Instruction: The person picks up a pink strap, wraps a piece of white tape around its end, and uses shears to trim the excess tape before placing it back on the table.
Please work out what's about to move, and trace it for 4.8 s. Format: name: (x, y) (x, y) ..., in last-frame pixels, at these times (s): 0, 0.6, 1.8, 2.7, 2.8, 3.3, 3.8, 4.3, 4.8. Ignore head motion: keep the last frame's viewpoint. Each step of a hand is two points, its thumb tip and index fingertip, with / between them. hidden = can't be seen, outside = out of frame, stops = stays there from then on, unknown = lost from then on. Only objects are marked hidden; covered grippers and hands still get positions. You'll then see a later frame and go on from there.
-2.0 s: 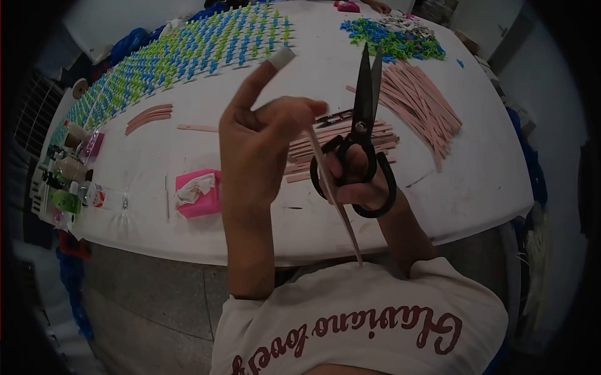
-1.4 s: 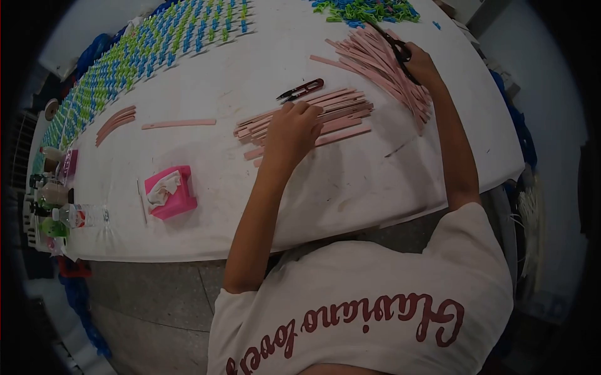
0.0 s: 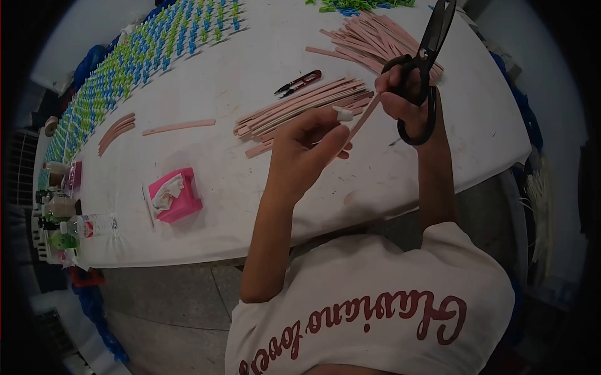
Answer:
large black shears: (422, 62) (401, 79) (448, 43) (428, 27) (419, 37) (351, 155) (343, 178) (334, 187) (327, 196)
pink strap: (353, 131) (333, 165) (350, 149) (326, 131) (304, 129) (271, 164) (217, 198) (203, 216) (219, 234)
left hand: (344, 130)/(345, 120) (343, 115)/(343, 97) (345, 148)/(343, 128) (311, 162)/(315, 145) (293, 159)/(300, 142) (268, 185)/(262, 155) (235, 209)/(186, 170) (227, 212)/(181, 200) (254, 225)/(207, 213)
right hand: (385, 97)/(393, 84) (357, 111)/(368, 97) (395, 83)/(408, 60) (391, 46)/(397, 47) (384, 61)/(387, 62) (328, 184)/(343, 148) (335, 194)/(337, 161) (336, 198)/(333, 161) (328, 206)/(326, 167)

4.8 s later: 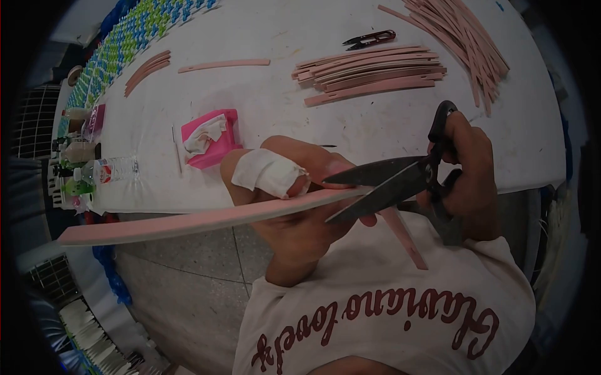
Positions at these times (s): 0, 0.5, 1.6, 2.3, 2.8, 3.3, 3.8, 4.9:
large black shears: (423, 171) (427, 175) (427, 158) (429, 100) (430, 107) (438, 141) (435, 179) (427, 180)
pink strap: (305, 201) (308, 205) (289, 182) (317, 145) (314, 142) (302, 167) (311, 200) (302, 210)
left hand: (356, 195)/(291, 168) (305, 210)/(292, 155) (348, 195)/(295, 156) (346, 152)/(305, 123) (373, 165)/(344, 136) (328, 178)/(298, 143) (327, 202)/(285, 166) (279, 205)/(287, 170)
right hand: (417, 181)/(432, 138) (419, 178)/(444, 142) (404, 184)/(423, 150) (401, 164)/(386, 115) (395, 175)/(385, 127) (416, 164)/(431, 137) (435, 177)/(450, 144) (427, 168)/(445, 143)

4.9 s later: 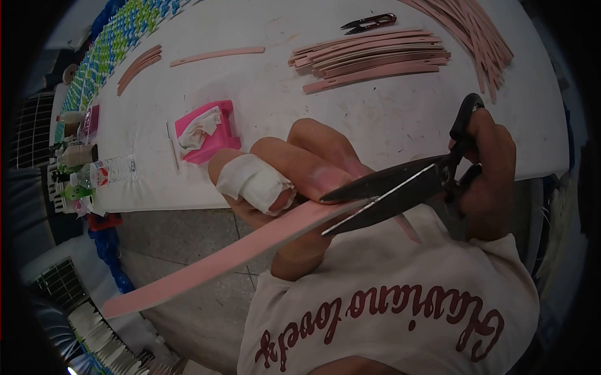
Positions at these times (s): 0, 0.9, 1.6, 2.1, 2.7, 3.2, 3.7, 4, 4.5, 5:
large black shears: (439, 174) (438, 176) (438, 174) (460, 149) (450, 174) (448, 188) (442, 184) (440, 187) (440, 100) (434, 72)
pink strap: (305, 217) (304, 221) (305, 214) (305, 210) (310, 236) (327, 256) (318, 243) (315, 244) (329, 213) (325, 158)
left hand: (279, 212)/(286, 171) (308, 227)/(285, 181) (301, 215)/(289, 175) (330, 213)/(291, 180) (281, 218)/(303, 196) (309, 273)/(317, 216) (354, 256)/(302, 201) (345, 246)/(301, 190) (391, 206)/(334, 164) (365, 149)/(355, 134)
right hand: (438, 161)/(459, 135) (439, 157)/(457, 136) (439, 154)/(460, 135) (426, 178)/(453, 145) (436, 165)/(463, 130) (429, 178)/(463, 124) (426, 165)/(463, 122) (426, 167)/(451, 150) (411, 191)/(404, 151) (420, 156)/(415, 135)

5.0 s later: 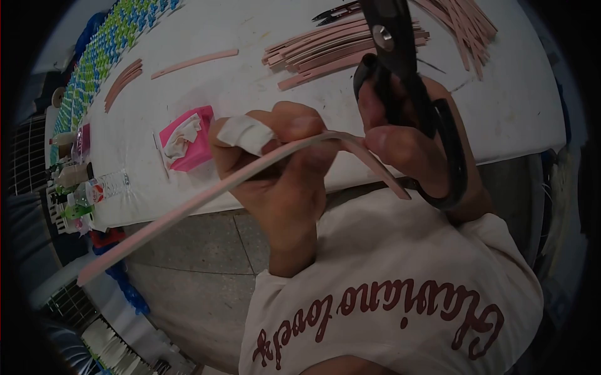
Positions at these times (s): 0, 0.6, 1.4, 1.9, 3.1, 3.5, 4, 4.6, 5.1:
large black shears: (390, 47) (363, 76) (401, 107) (429, 69) (429, 106) (436, 109) (449, 109) (445, 153) (391, 170)
pink strap: (277, 155) (253, 130) (241, 117) (231, 122) (241, 128) (245, 148) (265, 187) (264, 154) (277, 181)
left hand: (316, 140)/(302, 127) (277, 133)/(263, 121) (224, 133)/(215, 111) (260, 125)/(239, 109) (198, 142)/(178, 88) (190, 191)/(165, 100) (247, 247)/(151, 197) (251, 175)/(161, 146) (232, 226)/(162, 187)
right hand: (382, 141)/(379, 119) (361, 151)/(360, 153) (388, 190)/(384, 156) (434, 156)/(404, 131) (402, 191)/(402, 141) (426, 198)/(410, 154) (448, 202)/(425, 161) (465, 211)/(408, 163) (384, 233)/(400, 136)

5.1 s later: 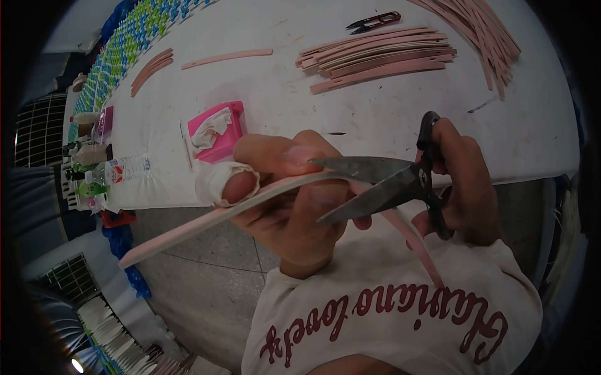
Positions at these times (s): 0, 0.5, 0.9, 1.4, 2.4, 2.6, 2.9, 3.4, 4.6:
large black shears: (415, 179) (421, 183) (424, 188) (425, 187) (417, 79) (409, 31) outside outside (516, 25)
pink strap: (324, 175) (321, 194) (321, 206) (317, 200) (366, 137) (378, 114) (419, 117) (415, 128) (370, 188)
left hand: (275, 213)/(217, 168) (243, 236)/(217, 187) (278, 235)/(280, 192) (281, 230)/(261, 211) (344, 152)/(288, 86) (358, 137)/(324, 75) (400, 123)/(386, 83) (398, 135)/(384, 95) (385, 86)/(342, 45)
right hand: (403, 237)/(426, 148) (402, 228)/(440, 151) (404, 234)/(443, 155) (402, 213)/(440, 150) (392, 162)/(393, 122) (384, 110)/(388, 106) (419, 24)/(401, 70) outside/(426, 16) (432, 82)/(439, 44)

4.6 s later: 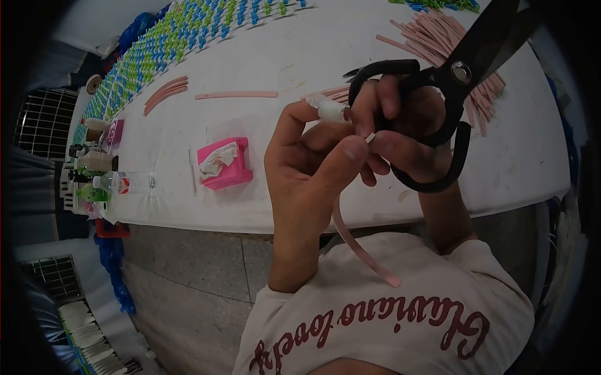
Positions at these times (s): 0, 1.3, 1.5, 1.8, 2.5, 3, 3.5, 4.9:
large black shears: (456, 77) (366, 163) (365, 183) (358, 185) (361, 180) (359, 181) (356, 178) (362, 158)
pink strap: (338, 208) (316, 180) (295, 191) (319, 217) (322, 206) (322, 205) (312, 200) (310, 200)
left hand: (350, 140)/(325, 109) (272, 172)/(251, 145) (267, 184)/(241, 161) (291, 189)/(261, 171) (289, 197)/(257, 161) (294, 187)/(264, 163) (280, 187)/(268, 153) (273, 182)/(264, 148)
right hand: (383, 135)/(393, 105) (348, 188)/(365, 148) (342, 206)/(369, 155) (336, 239)/(371, 157) (336, 223)/(376, 155) (336, 226)/(376, 158) (333, 218)/(376, 161) (340, 241)/(355, 179)

